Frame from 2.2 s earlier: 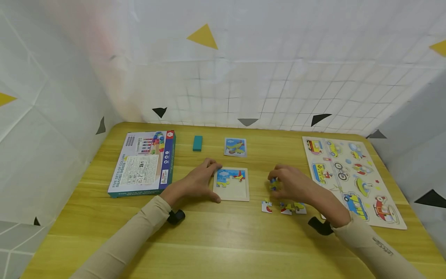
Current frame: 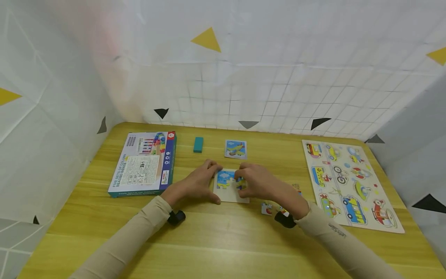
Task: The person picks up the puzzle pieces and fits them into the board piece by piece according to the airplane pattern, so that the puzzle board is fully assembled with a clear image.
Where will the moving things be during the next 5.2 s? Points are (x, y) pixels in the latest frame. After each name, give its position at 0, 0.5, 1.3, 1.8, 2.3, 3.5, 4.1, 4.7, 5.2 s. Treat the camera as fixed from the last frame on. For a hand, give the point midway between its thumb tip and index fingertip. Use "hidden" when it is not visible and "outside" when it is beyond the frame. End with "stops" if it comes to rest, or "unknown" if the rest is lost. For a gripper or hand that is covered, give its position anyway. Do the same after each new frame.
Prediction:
yellow and blue airplane body puzzle piece: (240, 184) (233, 184) stops
right hand: (241, 187) (235, 188) (232, 188) (232, 189) (247, 182) (283, 193) (294, 196) stops

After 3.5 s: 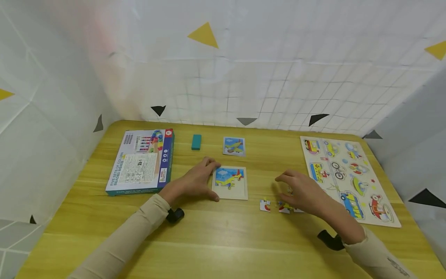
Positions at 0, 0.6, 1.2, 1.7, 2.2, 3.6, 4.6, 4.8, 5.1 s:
blue puzzle piece with yellow wing: hidden (296, 192) (296, 190) (293, 188) (286, 183) (259, 181) (242, 182) (240, 182) (238, 182)
right hand: (282, 189) (292, 193) (294, 191) (293, 191) (287, 185) (259, 182) (244, 183) stops

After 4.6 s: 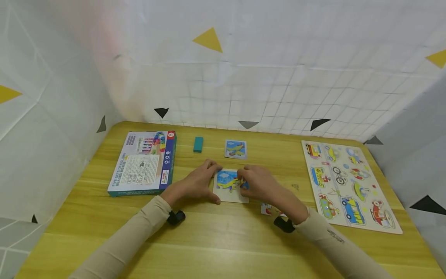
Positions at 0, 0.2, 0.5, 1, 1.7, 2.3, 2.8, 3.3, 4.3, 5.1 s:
white puzzle piece with red propeller: (266, 209) (266, 209) (266, 209) (266, 209) (266, 209) (266, 209) (266, 208) (265, 207) (253, 201) (241, 195)
right hand: (245, 186) (243, 186) (242, 187) (241, 188) (240, 185) (258, 190) (266, 204) (265, 209) (255, 203) (241, 198)

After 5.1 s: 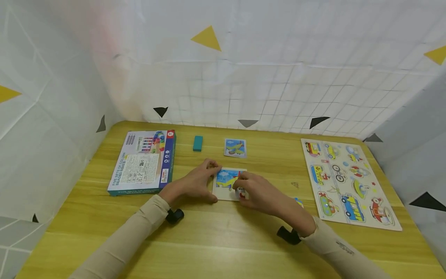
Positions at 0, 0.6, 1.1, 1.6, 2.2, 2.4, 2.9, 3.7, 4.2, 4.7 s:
white puzzle piece with red propeller: (240, 193) (232, 191) (224, 192) stops
right hand: (241, 196) (233, 195) (226, 194) (222, 194) (223, 194) (222, 193) (231, 189) (259, 191) (271, 196) (279, 204)

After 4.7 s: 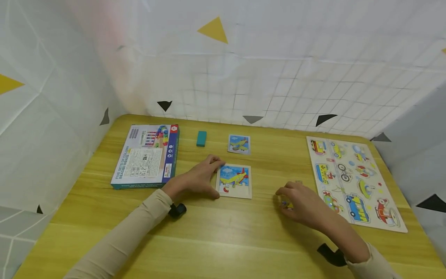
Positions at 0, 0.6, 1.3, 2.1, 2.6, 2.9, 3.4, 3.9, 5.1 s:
yellow, red and white puzzle piece: (286, 205) (287, 206) (280, 203) (268, 195) (258, 191) (252, 189) (243, 188) (238, 189) (233, 190)
right hand: (283, 203) (286, 208) (282, 205) (268, 197) (258, 194) (253, 193) (246, 193) (240, 192) (234, 194)

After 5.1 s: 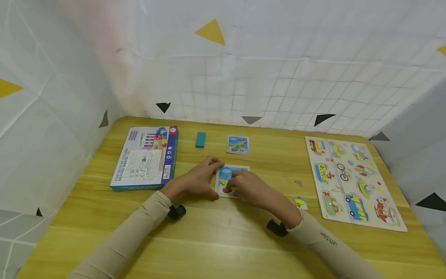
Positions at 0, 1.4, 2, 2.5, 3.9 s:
white puzzle piece with yellow wingtip: (301, 203) (301, 203) (301, 203) (301, 203) (282, 196)
right hand: (233, 194) (282, 188) (297, 195) (299, 203) (283, 199)

